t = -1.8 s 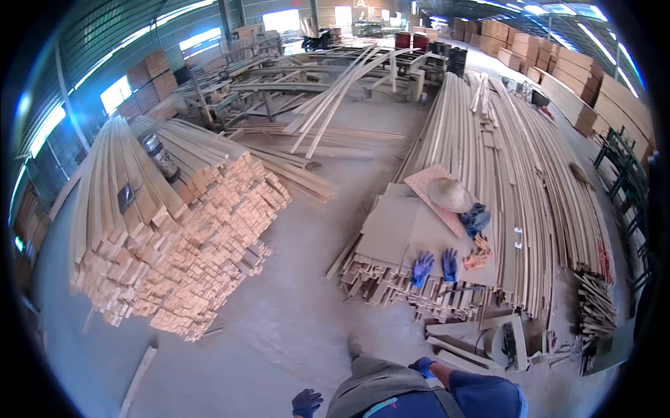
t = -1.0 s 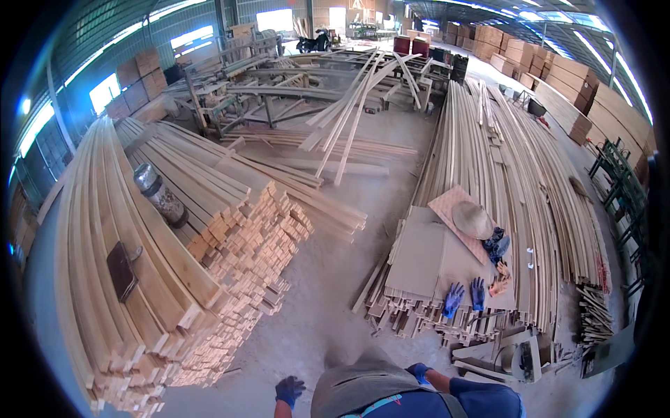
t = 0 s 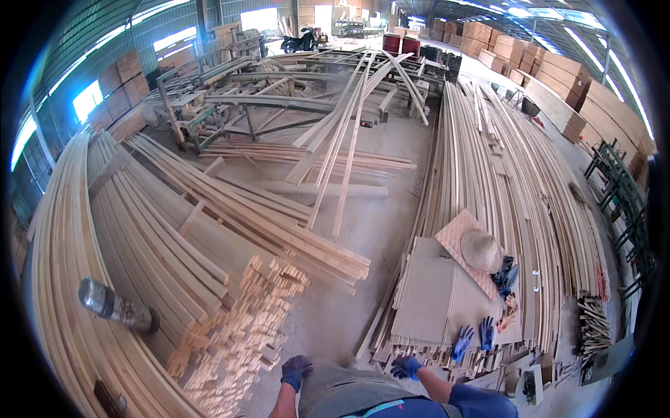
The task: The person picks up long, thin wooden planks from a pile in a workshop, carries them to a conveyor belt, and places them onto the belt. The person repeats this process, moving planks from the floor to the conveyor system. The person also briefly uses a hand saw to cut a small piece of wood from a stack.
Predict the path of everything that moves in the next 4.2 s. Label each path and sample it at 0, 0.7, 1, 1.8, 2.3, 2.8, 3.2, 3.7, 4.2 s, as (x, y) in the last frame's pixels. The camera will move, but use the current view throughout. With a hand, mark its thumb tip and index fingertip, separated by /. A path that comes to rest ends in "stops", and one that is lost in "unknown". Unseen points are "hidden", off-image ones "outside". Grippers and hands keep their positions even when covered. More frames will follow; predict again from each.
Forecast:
left hand: (303, 355)/(306, 357) (339, 284)/(339, 294) (340, 287)/(340, 292) (322, 262)/(325, 274) (340, 238)/(340, 248) (334, 237)/(337, 240) (330, 233)/(335, 237) (329, 238)/(333, 240) (329, 246)/(331, 252)
right hand: (393, 361)/(390, 366) (381, 364)/(383, 362) (379, 359)/(381, 359) (386, 335)/(385, 337) (377, 341)/(380, 342) (374, 355)/(375, 356) (376, 337)/(376, 337) (374, 338)/(375, 340) (369, 342)/(375, 342)

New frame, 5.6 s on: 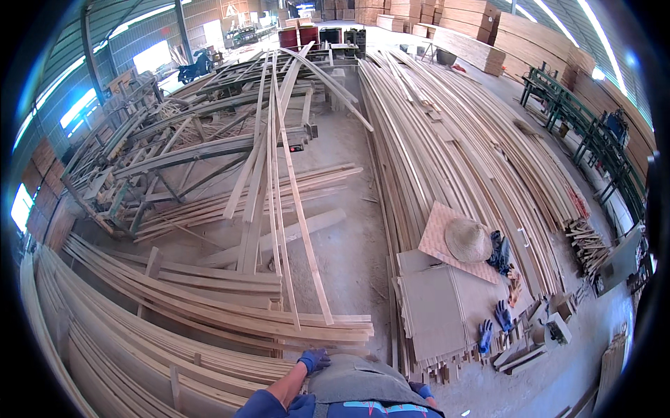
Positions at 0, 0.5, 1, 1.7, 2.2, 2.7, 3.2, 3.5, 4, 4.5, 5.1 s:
long thin wooden plank: (321, 73) (321, 73) (321, 73) (321, 73) (321, 73) (321, 73) (321, 73) (321, 73) (321, 73) (325, 52) (326, 50)
left hand: (329, 359)/(332, 357) (328, 358)/(330, 357) (325, 346)/(328, 350) (363, 335)/(364, 338) (369, 286)/(372, 292) (339, 233)/(343, 238) (345, 175)/(348, 180) (350, 136)/(353, 139) (354, 116)/(356, 120) (353, 110)/(350, 117) (352, 104)/(349, 113)
right hand: (407, 387)/(408, 387) (406, 390)/(407, 388) (403, 392)/(401, 394) (436, 395)/(429, 398) (423, 379)/(423, 379) (429, 293)/(429, 294) (412, 229)/(408, 233) (409, 178)/(407, 183) (362, 105)/(366, 103) (352, 100)/(353, 103) (351, 97)/(349, 102)

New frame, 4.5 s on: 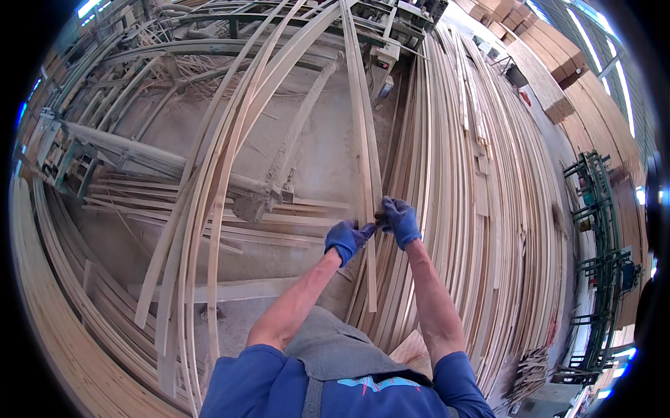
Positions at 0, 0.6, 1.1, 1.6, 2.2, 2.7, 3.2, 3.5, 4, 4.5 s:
long thin wooden plank: (365, 104) (370, 103) (360, 96) (357, 88) (377, 104) (413, 145) (428, 257) (416, 341) outside outside
left hand: (372, 226)/(359, 235) (375, 226)/(360, 236) (373, 225)/(362, 236) (374, 250)/(364, 259) (375, 279)/(369, 287) (368, 282)/(360, 293) (405, 251)/(406, 254) (400, 335)/(401, 339) (368, 405)/(367, 410) (374, 403)/(397, 400)
right hand: (384, 202)/(382, 206) (382, 204)/(373, 207) (377, 217)/(368, 219) (375, 245)/(367, 241) (389, 269)/(385, 272) (417, 335)/(421, 329) outside outside (376, 402)/(377, 401) outside

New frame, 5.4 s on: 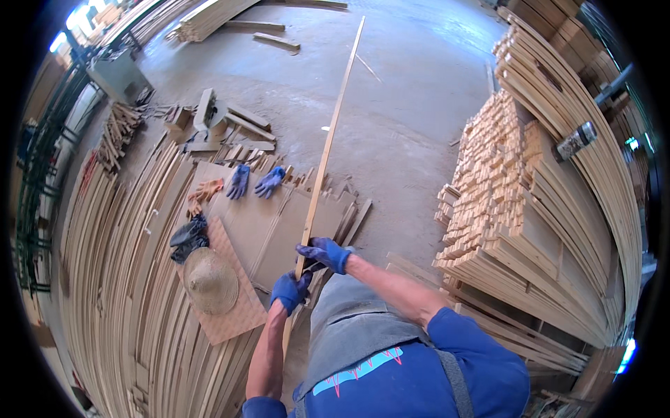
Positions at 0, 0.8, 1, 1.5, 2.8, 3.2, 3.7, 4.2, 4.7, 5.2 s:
long thin wooden plank: (308, 230) (349, 128) (357, 107) (353, 53) outside outside outside outside (160, 0) (149, 5)
left hand: (308, 275)/(304, 281) (309, 321)/(298, 336) (334, 222)/(317, 241) (319, 187)/(315, 204) (217, 53)/(213, 58) (205, 27)/(200, 30) (171, 32)/(168, 33) (146, 25)/(146, 25) (129, 25)/(128, 25) (120, 25)/(119, 25)
right hand: (303, 247)/(302, 252) (352, 108)/(349, 113) (356, 108)/(351, 116) (351, 49)/(346, 54) outside outside outside outside outside outside/(155, 2)

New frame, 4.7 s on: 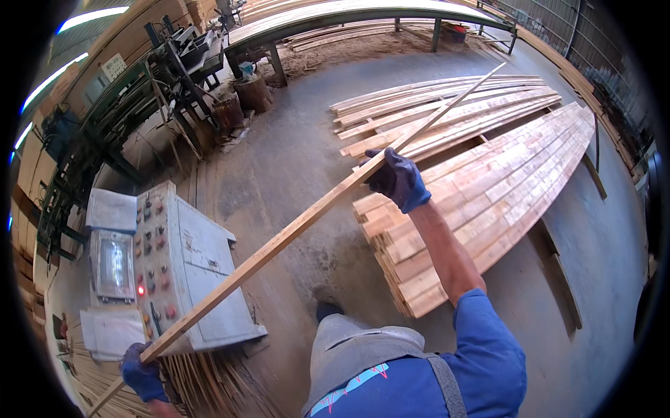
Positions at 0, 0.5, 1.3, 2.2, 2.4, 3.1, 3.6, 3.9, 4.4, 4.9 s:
long thin wooden plank: (340, 190) (291, 71) (317, 39) (332, 25) (334, 20) (362, 13) (368, 8) (358, 8) (347, 21) (372, 10)
left hand: (150, 350)/(146, 351) (145, 145)/(140, 148) (209, 100)/(204, 102) (271, 64)/(270, 67) (285, 48)/(283, 50) (330, 26)/(326, 28) (347, 13)/(343, 14) (348, 4)/(346, 3) (338, 10)/(337, 12) (321, 21)/(327, 21)
right hand: (392, 148)/(370, 154) (334, 58)/(323, 64) (334, 33)/(332, 35) (330, 22)/(329, 24) (338, 20)/(337, 22) (360, 14)/(358, 16) (368, 10)/(368, 11) (374, 11)/(373, 12) (389, 15)/(388, 17) (374, 9)/(375, 12)

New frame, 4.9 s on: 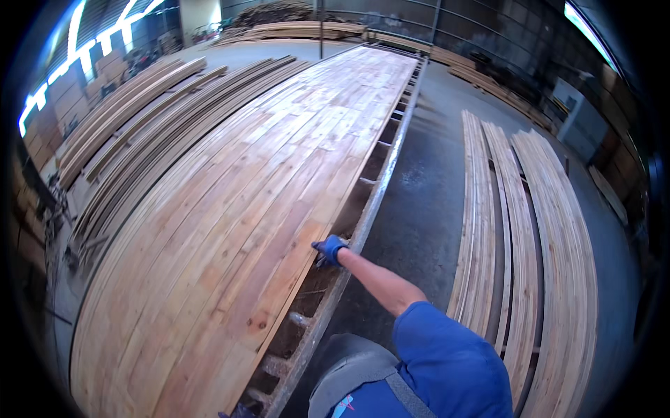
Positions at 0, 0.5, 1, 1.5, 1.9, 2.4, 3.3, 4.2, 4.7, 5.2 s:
long thin wooden plank: (317, 254) (324, 249) (323, 245) (271, 353) (269, 343) (247, 363) outside hidden hidden hidden
left hand: (218, 407)/(231, 398) (222, 407)/(230, 398) (227, 409)/(233, 401) (247, 385)/(255, 383) (235, 382)/(248, 382) (228, 381)/(242, 380) outside outside unknown
right hand: (317, 239)/(320, 247) (319, 246)/(319, 252) (323, 239)/(325, 244) (344, 238)/(332, 237) (340, 241)/(330, 235) (322, 235)/(323, 236) (380, 361)/(366, 361) outside unknown

